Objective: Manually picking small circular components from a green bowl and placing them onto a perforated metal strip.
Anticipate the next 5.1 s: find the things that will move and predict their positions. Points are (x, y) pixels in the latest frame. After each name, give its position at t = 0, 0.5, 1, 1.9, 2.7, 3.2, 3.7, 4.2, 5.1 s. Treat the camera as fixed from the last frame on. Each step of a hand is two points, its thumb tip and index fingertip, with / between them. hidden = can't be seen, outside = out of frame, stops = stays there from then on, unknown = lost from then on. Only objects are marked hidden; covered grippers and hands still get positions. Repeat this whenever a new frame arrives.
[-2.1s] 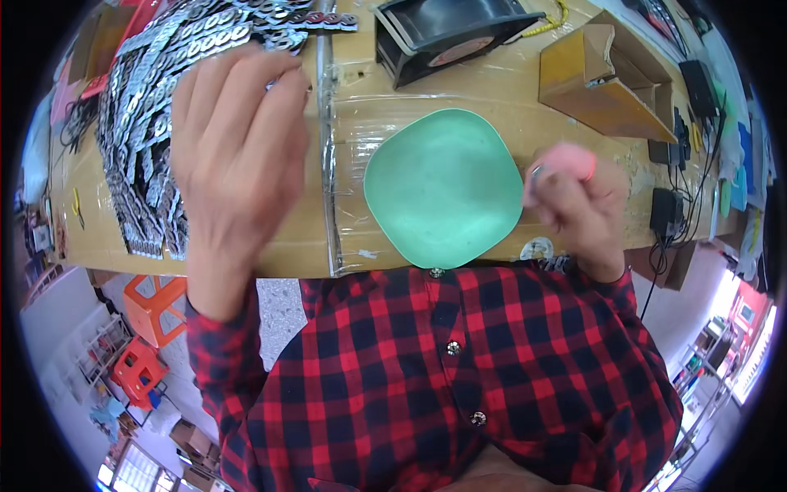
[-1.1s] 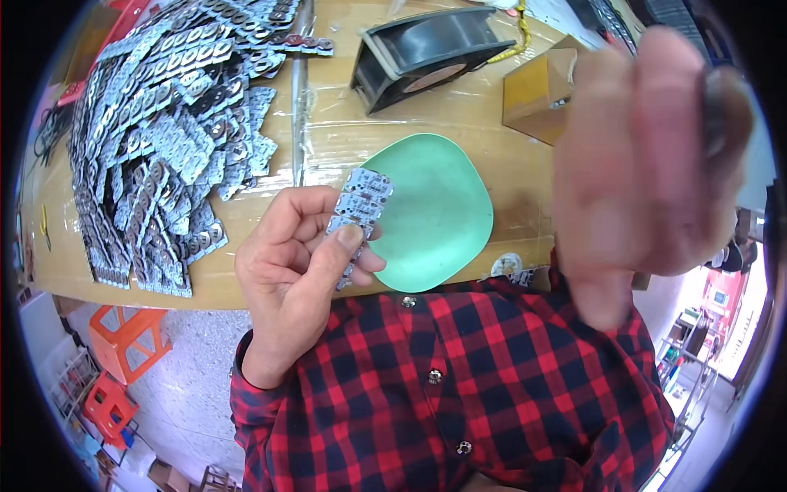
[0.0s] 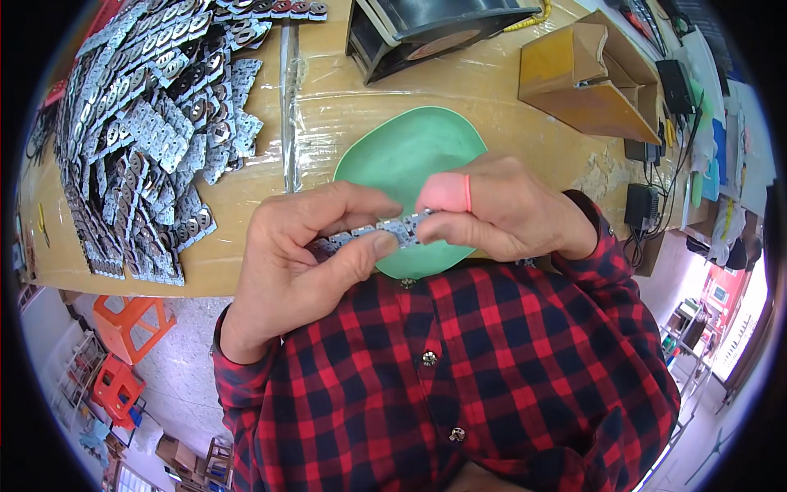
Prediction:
short circuit board strip: (371, 234) (365, 214) (384, 182) (384, 194) (393, 189) (363, 161) (381, 171) (358, 161) (374, 158)
small circuit board: hidden (436, 195) (421, 202) (424, 190) (420, 183) (431, 137) (418, 156) (422, 149) (415, 153)
left hand: (381, 235)/(389, 230) (389, 222)/(388, 201) (369, 201)/(378, 158) (366, 207)/(368, 171) (374, 204)/(383, 168) (387, 173)/(375, 117) (406, 183)/(404, 128) (355, 174)/(359, 140) (357, 176)/(362, 146)
right hand: (426, 235)/(425, 224) (437, 175)/(447, 217) (428, 195)/(427, 207) (428, 182)/(430, 198) (426, 174)/(426, 193) (439, 125)/(437, 153) (431, 150)/(427, 177) (433, 138)/(437, 172) (425, 154)/(425, 152)

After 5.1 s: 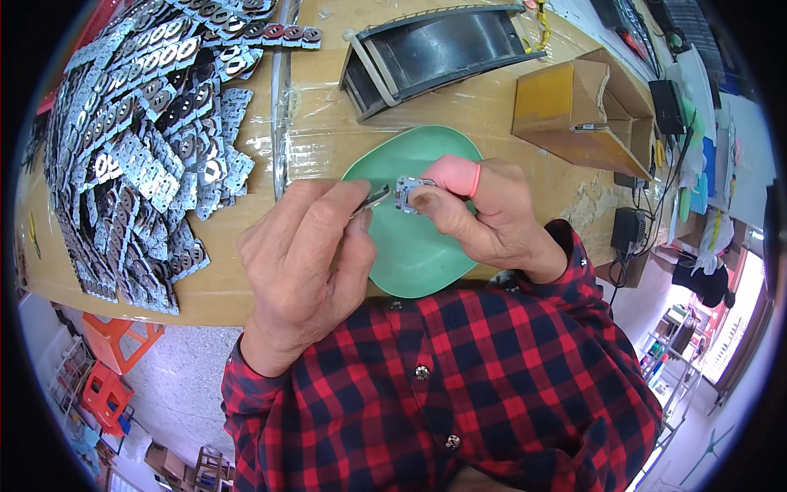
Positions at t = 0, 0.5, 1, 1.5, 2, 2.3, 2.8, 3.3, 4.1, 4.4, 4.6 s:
short circuit board strip: (370, 200) (372, 198) (371, 198) (374, 190) (344, 181) (338, 159) (283, 190) (316, 204) (382, 208) (361, 199) (379, 198)
small circuit board: (411, 194) (413, 197) (419, 184) (413, 156) (418, 160) (412, 171) (404, 160) (405, 181) (414, 198) (405, 196) (400, 207)
left hand: (353, 217)/(358, 191) (351, 216)/(359, 187) (351, 215)/(360, 189) (353, 208)/(362, 181) (345, 188)/(339, 174) (331, 176)/(331, 161) (314, 178)/(300, 164) (343, 193)/(331, 173) (363, 219)/(379, 196) (345, 209)/(353, 189) (360, 212)/(371, 189)
right hand: (420, 196)/(421, 193) (424, 201)/(423, 199) (422, 186)/(432, 195) (416, 166)/(425, 167) (425, 164)/(437, 169) (419, 174)/(430, 179) (416, 172)/(419, 173) (413, 190)/(419, 184) (423, 189)/(422, 211) (414, 192)/(420, 210) (407, 210)/(420, 210)

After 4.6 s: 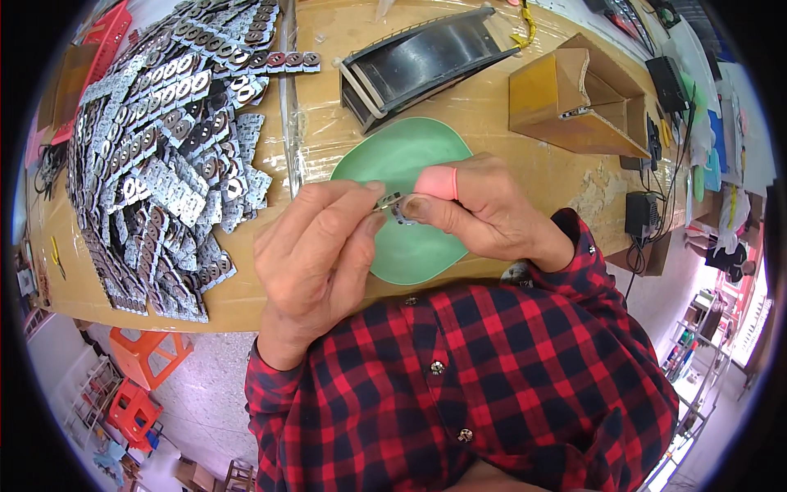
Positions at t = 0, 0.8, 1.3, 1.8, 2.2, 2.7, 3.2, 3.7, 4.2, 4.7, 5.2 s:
short circuit board strip: (384, 203) (366, 249) (376, 231) (392, 212) (383, 216) (372, 220) (374, 234) (375, 241) (355, 239) (390, 212) (387, 218)
small circuit board: (405, 210) (394, 189) stops
small circuit board: hidden hidden (428, 198) (417, 197) (419, 203) (414, 188) hidden hidden hidden hidden hidden
left hand: (368, 217)/(375, 195) (394, 262)/(388, 251) (375, 232)/(374, 214) (372, 221)/(385, 201) (382, 238)/(395, 221) (368, 224)/(381, 198) (379, 236)/(395, 209) (390, 240)/(382, 219) (381, 236)/(368, 213) (383, 218)/(386, 200) (382, 233)/(390, 218)
right hand: (412, 212)/(425, 212) (417, 261)/(423, 243) (420, 208)/(419, 212) (416, 211)/(416, 213) (421, 200)/(421, 213) (426, 206)/(426, 186) (433, 219)/(434, 209) (422, 242)/(429, 223) (426, 197)/(429, 231) (418, 203)/(420, 221) (422, 193)/(427, 214)

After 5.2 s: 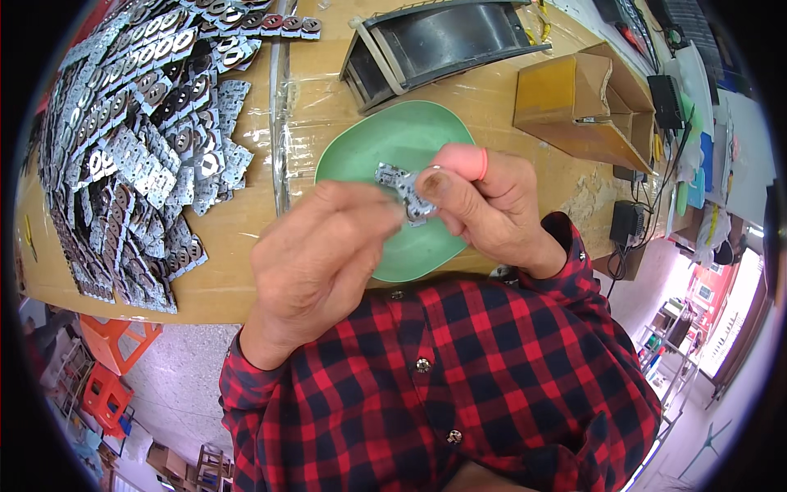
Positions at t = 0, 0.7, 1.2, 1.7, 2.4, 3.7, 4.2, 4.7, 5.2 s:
short circuit board strip: (383, 207) (379, 216) (367, 218) (384, 203) (360, 186) (394, 207) (384, 206) (376, 199) (355, 194)
small circuit board: hidden hidden (435, 202) (423, 198) (419, 182) hidden hidden hidden hidden
left hand: (374, 222)/(388, 207) (382, 225)/(391, 197) (381, 234)/(381, 206) (369, 212)/(374, 186) (363, 198)/(356, 168) (385, 214)/(398, 188) (376, 217)/(382, 185) (367, 208)/(367, 179) (351, 210)/(346, 185)
right hand: (425, 182)/(425, 205) (414, 233)/(423, 204) (444, 195)/(438, 228) (431, 192)/(430, 221) (420, 188)/(425, 205) (416, 235)/(422, 210) (423, 194)/(423, 217) (419, 199)/(422, 220) (412, 199)/(413, 205)

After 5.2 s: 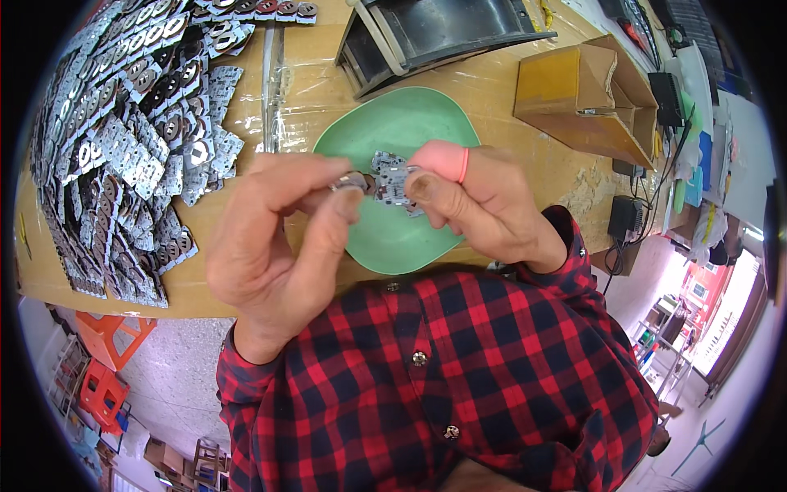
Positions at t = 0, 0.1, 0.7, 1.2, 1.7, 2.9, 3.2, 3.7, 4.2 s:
short circuit board strip: (350, 183) (381, 188) (402, 196) (407, 205) (413, 184) hidden hidden hidden hidden
long circuit board strip: hidden hidden hidden hidden hidden hidden hidden (325, 234) (345, 243)
left hand: (346, 200)/(341, 174) (349, 194)/(352, 170) (381, 209)/(384, 181) (378, 203)/(391, 179) (356, 191)/(346, 143) (180, 194)/(178, 115) (127, 191)/(143, 143) (300, 237)/(295, 212) (319, 244)/(326, 217)
right hand: (410, 189)/(411, 195) (404, 192)/(406, 182) (414, 216)/(414, 208) (426, 191)/(424, 225) (428, 177)/(427, 204) (460, 149)/(449, 167) (454, 154)/(447, 171) (444, 163)/(431, 209) (431, 202)/(425, 225)

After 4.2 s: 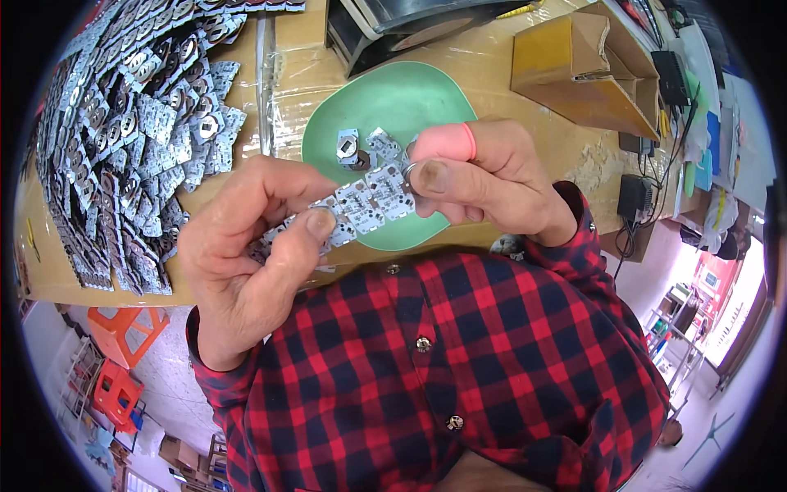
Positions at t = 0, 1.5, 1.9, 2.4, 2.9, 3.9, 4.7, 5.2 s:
long circuit board strip: (338, 215) (322, 186) (355, 218) (349, 206) (377, 176) (345, 153) (353, 213) (347, 203)
small circuit board: hidden hidden hidden (415, 180) (406, 164) (396, 166) hidden hidden
left hand: (313, 217)/(319, 190) (307, 190)/(279, 168) (361, 229)/(357, 178) (372, 218)/(378, 188) (347, 194)/(367, 149) (330, 167)/(325, 124) (368, 212)/(359, 186) (365, 200)/(358, 178)
right hand: (423, 171)/(420, 197) (416, 198)/(414, 177) (416, 214)/(418, 202) (426, 165)/(422, 196) (412, 156)/(409, 180) (398, 174)/(405, 163) (408, 218)/(416, 202) (414, 159)/(414, 185)

